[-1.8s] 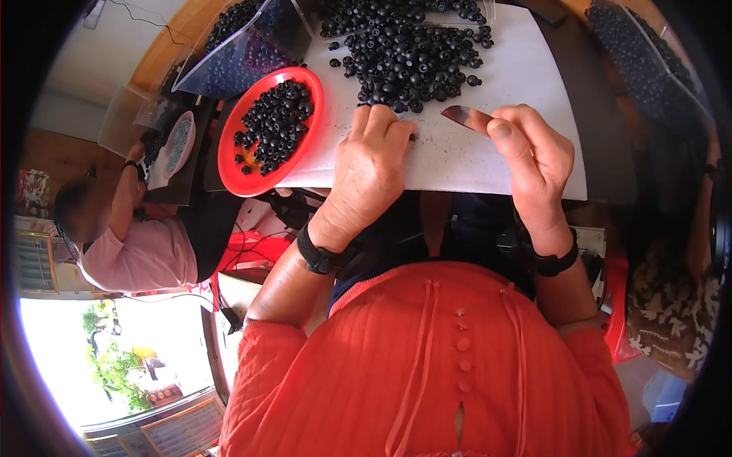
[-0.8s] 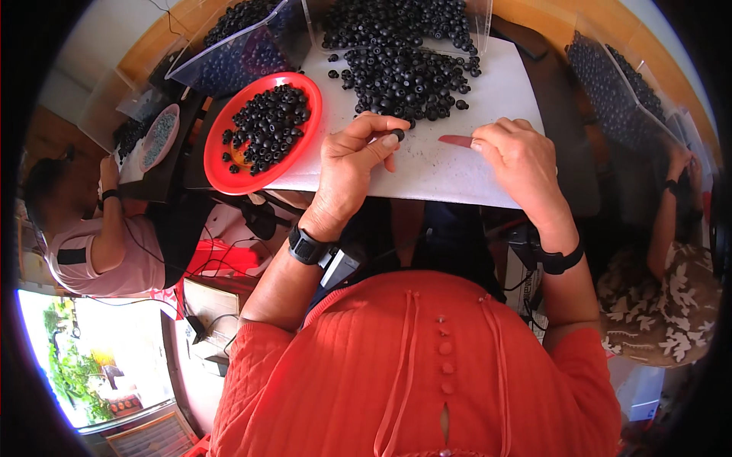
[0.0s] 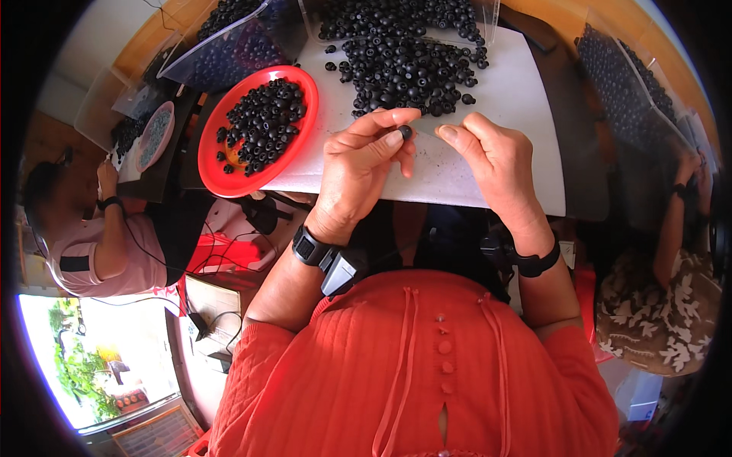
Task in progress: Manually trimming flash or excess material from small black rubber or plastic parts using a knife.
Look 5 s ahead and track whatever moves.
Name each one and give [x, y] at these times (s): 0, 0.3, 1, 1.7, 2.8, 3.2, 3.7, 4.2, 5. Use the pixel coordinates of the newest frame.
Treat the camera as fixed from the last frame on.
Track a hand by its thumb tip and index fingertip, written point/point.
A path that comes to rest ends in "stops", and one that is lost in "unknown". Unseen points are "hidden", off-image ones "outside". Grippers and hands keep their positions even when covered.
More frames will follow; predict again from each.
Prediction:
small knife: [439, 133] [438, 136] [436, 133] [434, 138] [456, 115] [461, 116] [461, 117] [455, 119] [438, 136]
small black rubber part: hidden hidden hidden hidden hidden hidden [417, 125] [408, 149] [406, 136]
left hand: [397, 135]/[411, 115] [396, 132]/[412, 113] [397, 134]/[413, 118] [396, 135]/[412, 119] [333, 125]/[334, 112] [416, 127]/[413, 113] [413, 132]/[411, 120] [400, 157]/[407, 143] [400, 139]/[413, 124]
right hand: [443, 128]/[473, 150] [440, 130]/[472, 151] [439, 132]/[470, 152] [437, 137]/[467, 151] [466, 118]/[470, 131] [472, 118]/[477, 132] [469, 118]/[480, 137] [466, 120]/[476, 136] [444, 134]/[470, 150]

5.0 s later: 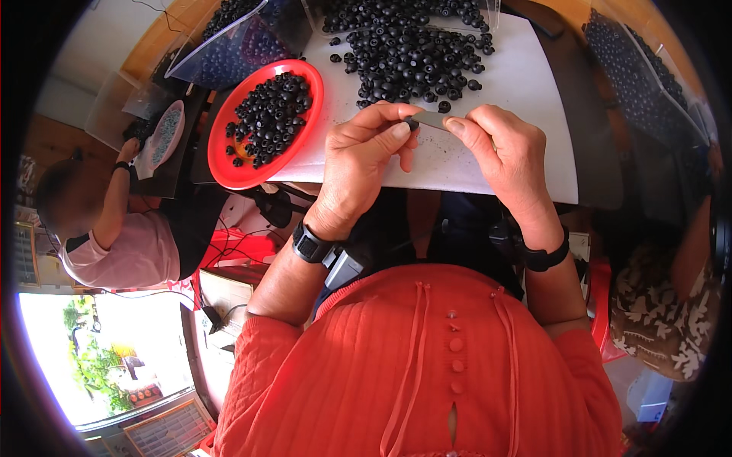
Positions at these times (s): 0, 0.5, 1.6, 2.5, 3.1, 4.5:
small knife: [444, 122] [443, 121] [443, 123] [439, 126] [468, 107] [501, 100]
left hand: [405, 126]/[418, 111] [403, 125]/[417, 111] [402, 127]/[421, 108] [397, 128]/[414, 113] [394, 122]/[412, 106] [439, 110]/[437, 105]
right hand: [449, 120]/[478, 136] [449, 120]/[476, 137] [449, 122]/[475, 138] [444, 128]/[470, 138] [472, 107]/[483, 125] [510, 102]/[503, 110]

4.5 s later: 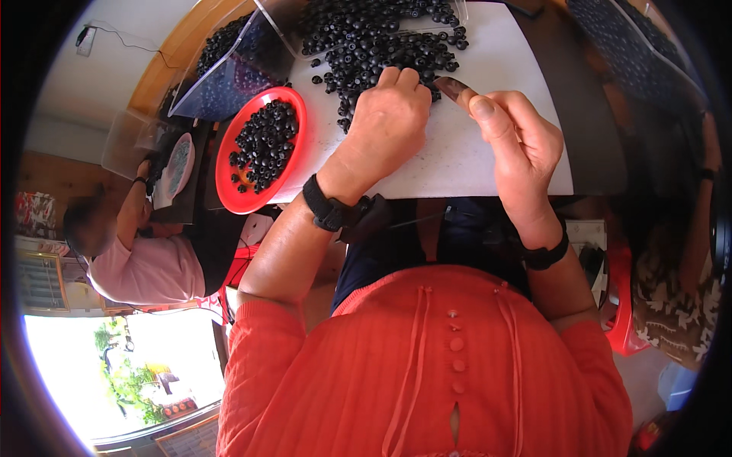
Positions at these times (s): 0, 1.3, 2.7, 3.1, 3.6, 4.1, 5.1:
small knife: [464, 97] [424, 124] [419, 130] [418, 131] [423, 128] stops
left hand: [419, 115]/[416, 111] [379, 132]/[392, 117] [375, 137]/[388, 121] stops
right hand: [473, 98]/[471, 107] [426, 122]/[457, 135] [422, 129]/[460, 140] [421, 131]/[459, 141] [426, 127]/[459, 138] [425, 127]/[461, 139] [432, 126]/[457, 137]

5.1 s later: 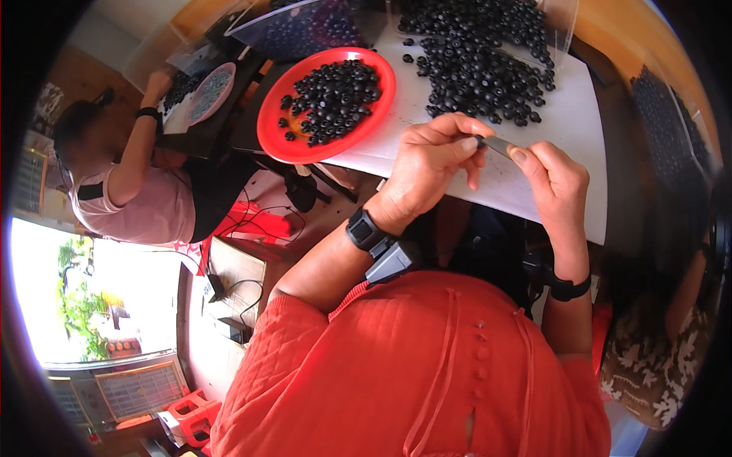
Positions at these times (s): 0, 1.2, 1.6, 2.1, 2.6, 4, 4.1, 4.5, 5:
small knife: [508, 150] [531, 145] [522, 141] [507, 145] [509, 144] [505, 149] stops
small black rubber part: hidden hidden [455, 144] [480, 141] [476, 138] [473, 140] stops
left hand: [471, 140]/[487, 131] [430, 123]/[429, 111] [446, 148]/[453, 136] [474, 147]/[481, 136] [469, 138]/[481, 125] [470, 143]/[485, 125] [470, 142]/[485, 126] stops
right hand: [515, 149]/[531, 166] [539, 146]/[539, 156] [530, 144]/[538, 160] [512, 145]/[531, 167] [516, 144]/[534, 167] [509, 148]/[533, 172] unknown

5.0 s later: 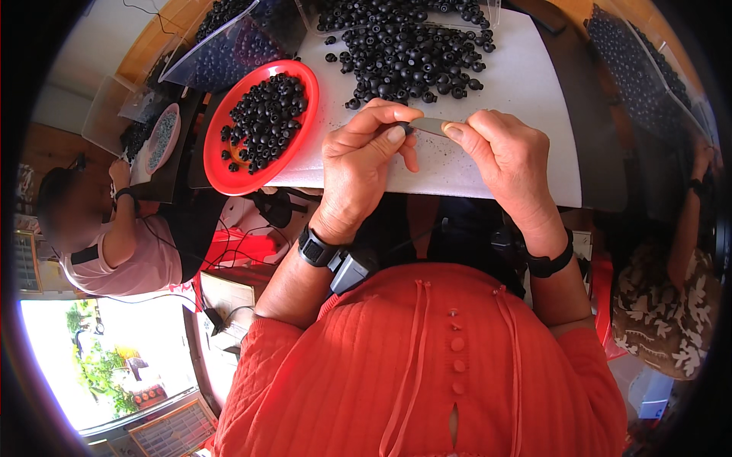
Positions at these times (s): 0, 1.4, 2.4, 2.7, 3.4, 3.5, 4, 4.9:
small knife: [443, 128] [443, 128] [449, 126] [448, 120] [462, 112] [460, 114] [459, 118] [454, 118]
small black rubber part: hidden hidden hidden hidden hidden hidden [393, 112] [396, 139]
left hand: [402, 131]/[417, 113] [400, 132]/[415, 113] [403, 128]/[416, 109] [405, 129]/[419, 106] [313, 120]/[313, 103] [360, 127]/[360, 113] [389, 120]/[388, 106] [386, 143]/[386, 135]
right hand: [447, 126]/[480, 142] [447, 127]/[482, 142] [453, 126]/[481, 139] [450, 121]/[478, 135] [471, 113]/[488, 129] [470, 114]/[488, 130] [466, 117]/[487, 132] [463, 117]/[485, 134]

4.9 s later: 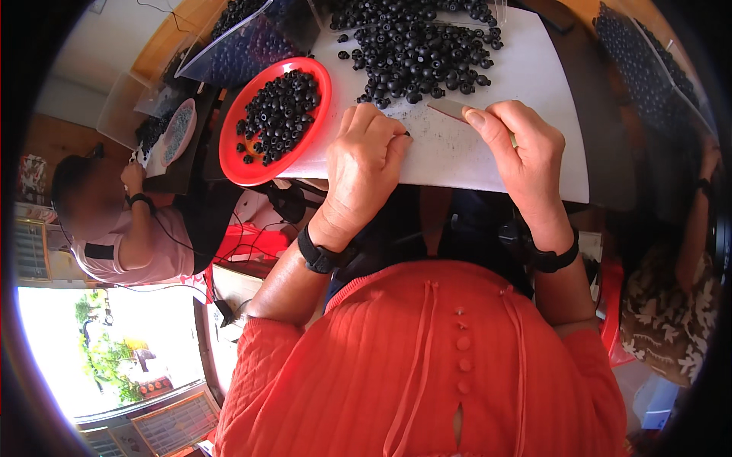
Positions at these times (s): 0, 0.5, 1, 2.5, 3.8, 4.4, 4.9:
small knife: [462, 112] [461, 116] [460, 117] [455, 120] [451, 124] [457, 118] [477, 108]
small black rubber part: [406, 134] [409, 124] [423, 121] [418, 119] [415, 120] [417, 119] [259, 107]
left hand: [397, 137]/[397, 130] [406, 132]/[411, 115] [415, 121]/[425, 106] [412, 122]/[428, 103] [410, 125]/[425, 108] [410, 121]/[426, 103] [277, 106]/[280, 89]
right hand: [470, 111]/[493, 129] [467, 114]/[490, 129] [466, 116]/[490, 132] [460, 118]/[490, 137] [456, 123]/[488, 139] [465, 115]/[486, 130] [485, 107]/[496, 120]

